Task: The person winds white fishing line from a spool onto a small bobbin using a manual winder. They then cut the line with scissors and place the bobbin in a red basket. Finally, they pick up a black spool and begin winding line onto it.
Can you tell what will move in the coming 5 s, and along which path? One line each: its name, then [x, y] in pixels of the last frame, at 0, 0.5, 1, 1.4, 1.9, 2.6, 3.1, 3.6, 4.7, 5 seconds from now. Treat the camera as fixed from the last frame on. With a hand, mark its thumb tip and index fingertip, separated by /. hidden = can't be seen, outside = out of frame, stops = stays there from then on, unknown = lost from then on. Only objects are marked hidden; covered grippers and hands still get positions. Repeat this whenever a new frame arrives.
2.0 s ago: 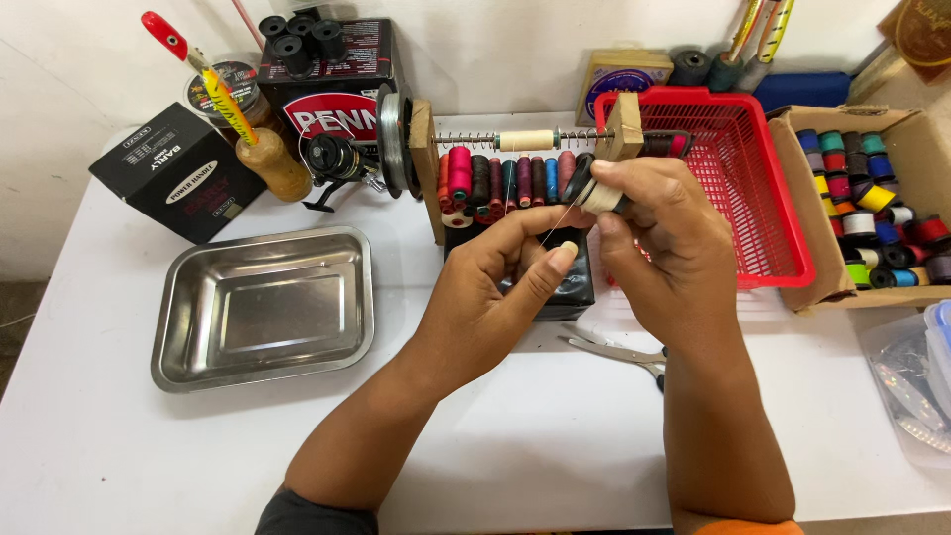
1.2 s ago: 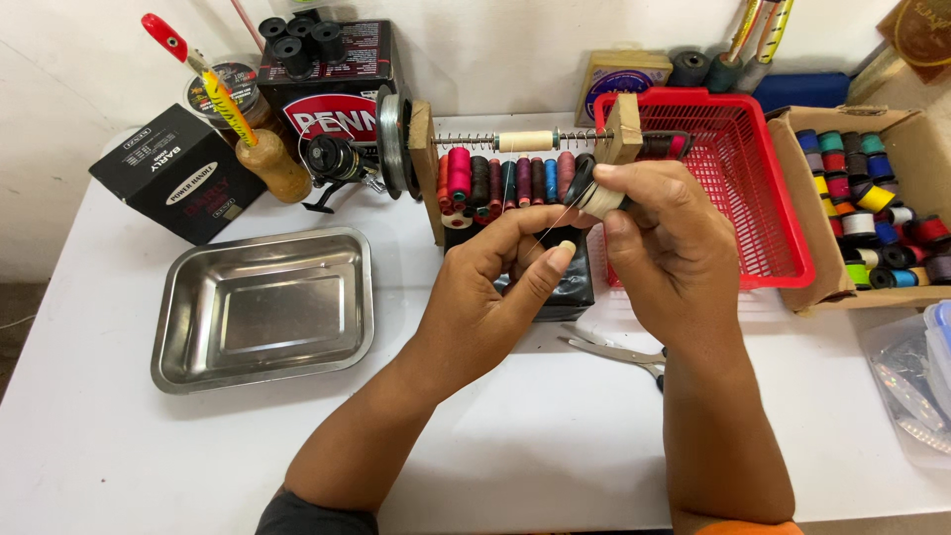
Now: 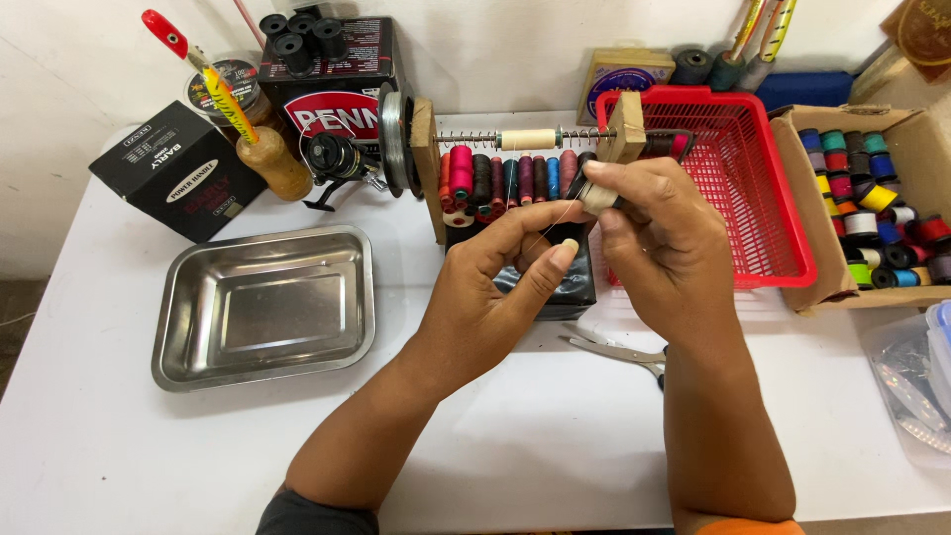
black spool with cream-white line: [597, 192] [605, 186] [604, 182] [608, 182] [629, 164] [652, 174] [596, 246] [552, 281] [632, 171] [628, 184]
left hand: [568, 252]/[581, 209] [569, 252]/[582, 215] [575, 258]/[589, 214] [580, 267]/[588, 238] [581, 296]/[592, 258] [545, 256]/[567, 275] [525, 225]/[550, 238] [465, 196]/[492, 195] [519, 262]/[522, 272] [525, 258]/[525, 272]
right hand: [610, 212]/[592, 172] [618, 204]/[608, 158] [612, 209]/[607, 151] [624, 199]/[613, 159] [641, 178]/[648, 146] [674, 190]/[674, 157] [621, 262]/[608, 218] [563, 305]/[556, 272] [632, 197]/[663, 161] [632, 207]/[657, 171]

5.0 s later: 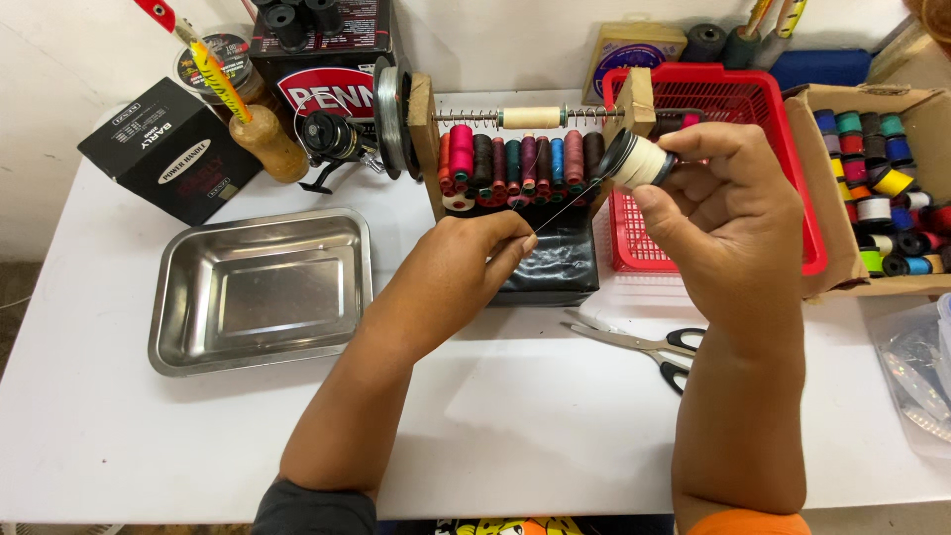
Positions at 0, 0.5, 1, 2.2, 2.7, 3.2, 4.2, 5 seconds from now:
black spool with cream-white line: [637, 163] [607, 197] [555, 289] [592, 193] [615, 171] [637, 153] [621, 175] [576, 224]
left hand: [527, 242]/[527, 256] [531, 230]/[530, 247] [507, 183]/[514, 199] [481, 268]/[482, 265] [482, 267]/[474, 272] [509, 270]/[509, 272] [509, 249]/[508, 258] [502, 215]/[504, 221]
right hand: [641, 188]/[669, 150] [616, 225]/[635, 177] [576, 321]/[565, 271] [599, 220]/[609, 188] [617, 197]/[632, 164] [635, 180]/[668, 144] [632, 198]/[651, 158] [595, 250]/[598, 202]

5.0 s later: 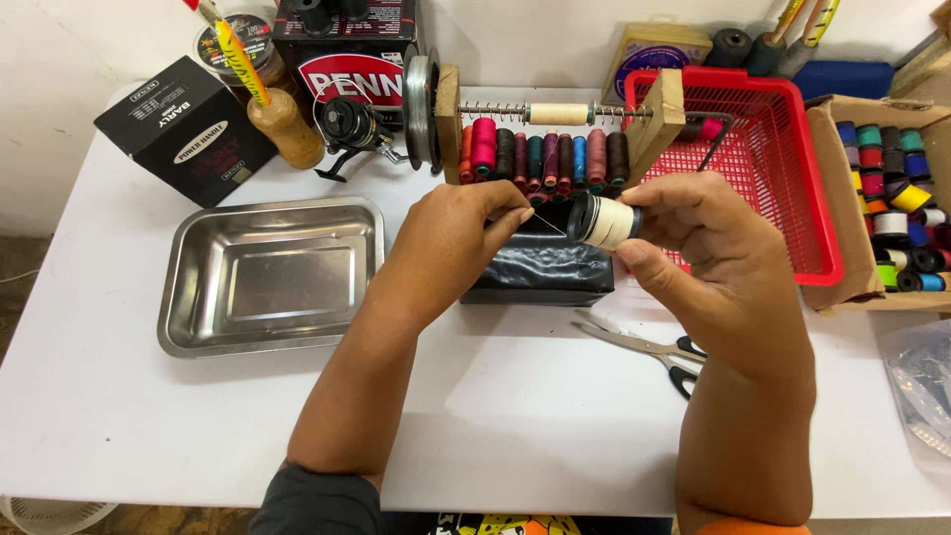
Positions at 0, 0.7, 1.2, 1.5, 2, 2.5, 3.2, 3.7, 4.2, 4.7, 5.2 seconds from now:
black spool with cream-white line: [605, 223] [563, 306] [564, 314] [578, 271] [609, 208] [651, 167] [667, 163] [619, 209] [576, 284] [583, 243] [619, 187]
left hand: [524, 211]/[525, 217] [500, 162]/[502, 176] [476, 146]/[488, 152] [478, 178]/[487, 172] [483, 245]/[491, 259] [507, 264]/[492, 268] [521, 241]/[516, 254] [519, 221]/[511, 229] [517, 185]/[508, 192] [505, 198]/[503, 208] [526, 274]/[517, 276]
right hand: [624, 250]/[629, 202] [587, 334]/[574, 289] [586, 340]/[575, 305] [584, 299]/[586, 266] [610, 235]/[624, 201] [645, 193]/[673, 165] [667, 191]/[705, 158] [631, 243]/[649, 193] [596, 315]/[588, 267] [589, 268]/[593, 245] [624, 211]/[637, 185]

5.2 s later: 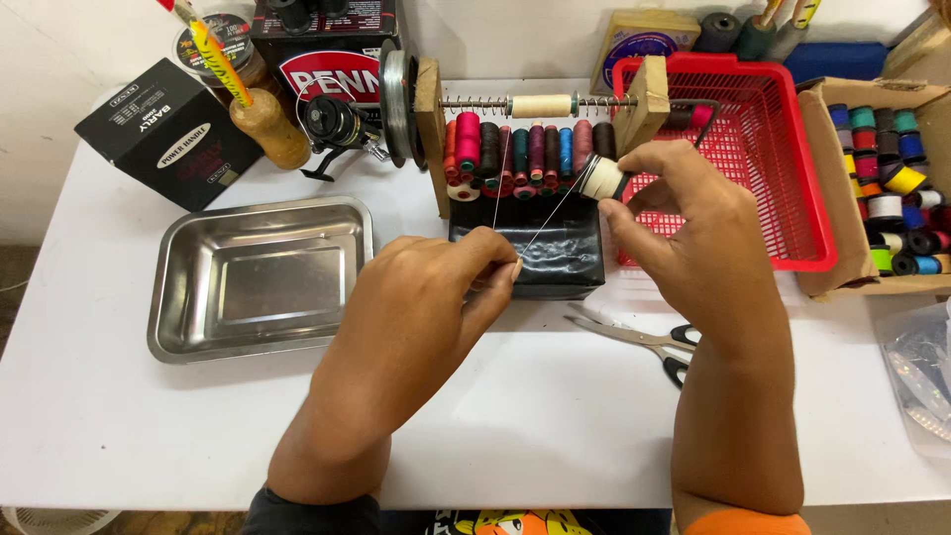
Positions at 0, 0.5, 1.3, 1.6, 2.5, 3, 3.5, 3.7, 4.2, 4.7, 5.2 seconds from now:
black spool with cream-white line: [602, 178] [628, 160] [595, 217] [562, 280] [582, 202] [621, 168] [630, 152] [638, 142] [626, 152] [604, 174] [584, 234]
left hand: [508, 271]/[499, 273] [515, 247]/[509, 254] [511, 201]/[507, 215] [503, 181]/[502, 192] [500, 243]/[494, 247] [511, 247]/[502, 252] [516, 237]/[510, 241] [521, 231]/[517, 237] [529, 227]/[529, 234] [535, 216]/[538, 223] [522, 191]/[531, 193]
right hand: [607, 202]/[620, 176] [630, 184]/[660, 152] [614, 247]/[623, 197] [586, 309]/[575, 264] [589, 232]/[598, 195] [620, 199]/[649, 162] [642, 170]/[662, 140] [632, 182]/[672, 130] [628, 182]/[657, 137] [618, 201]/[631, 157] [604, 259]/[599, 208]

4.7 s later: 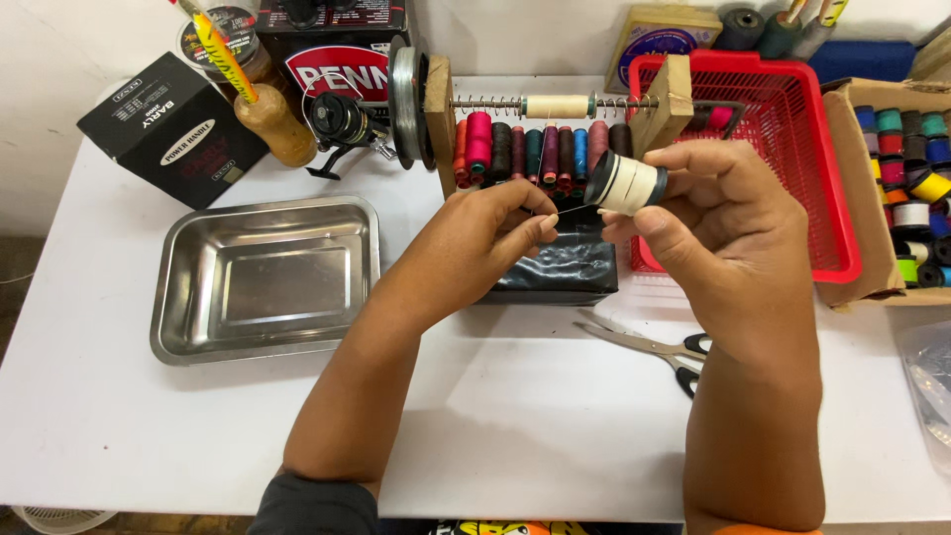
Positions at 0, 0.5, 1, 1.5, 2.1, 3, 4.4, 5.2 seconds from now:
black spool with cream-white line: [626, 184] [604, 248] [574, 291] [598, 258] [653, 181] [693, 144] [582, 265] [604, 204]
left hand: [550, 224]/[552, 231] [537, 199]/[546, 200] [480, 177]/[503, 144] [457, 218]/[490, 174] [491, 255]/[517, 241] [521, 255]/[511, 262] [520, 191]/[513, 202] [504, 209]/[506, 220]
right hand: [640, 213]/[655, 167] [624, 275]/[620, 220] [596, 328]/[583, 280] [617, 298]/[611, 251] [663, 218]/[672, 171] [689, 180]/[735, 137] [608, 299]/[600, 240] [617, 240]/[621, 197]

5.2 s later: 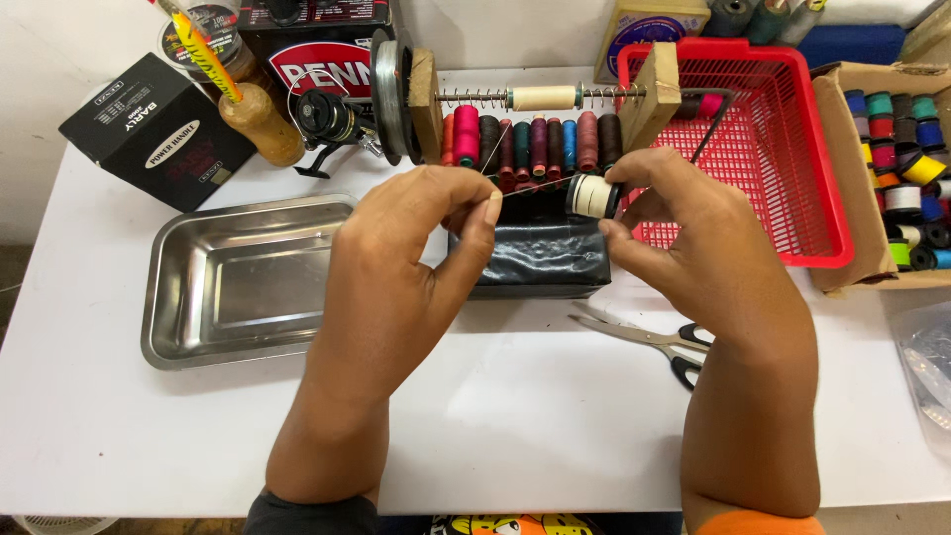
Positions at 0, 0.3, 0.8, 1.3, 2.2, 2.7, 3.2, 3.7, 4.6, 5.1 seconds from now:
black spool with cream-white line: [593, 196] [612, 173] [639, 147] [643, 157] [569, 295] [572, 232] [611, 178] [633, 161] [588, 280] [585, 206]
left hand: [488, 204]/[491, 215] [497, 251]/[501, 250] [508, 262]/[502, 263] [526, 246]/[519, 256] [506, 184]/[505, 198] [484, 217]/[483, 224] [507, 257]/[500, 262] [528, 255]/[522, 254] [524, 198]/[525, 207] [501, 227]/[503, 233]
right hand: [606, 232]/[610, 189] [619, 210]/[629, 165] [640, 184]/[671, 139] [649, 189]/[679, 143] [598, 321]/[578, 270] [589, 272]/[585, 225] [620, 214]/[641, 169] [638, 191]/[666, 147] [618, 305]/[597, 252] [595, 247]/[602, 201]

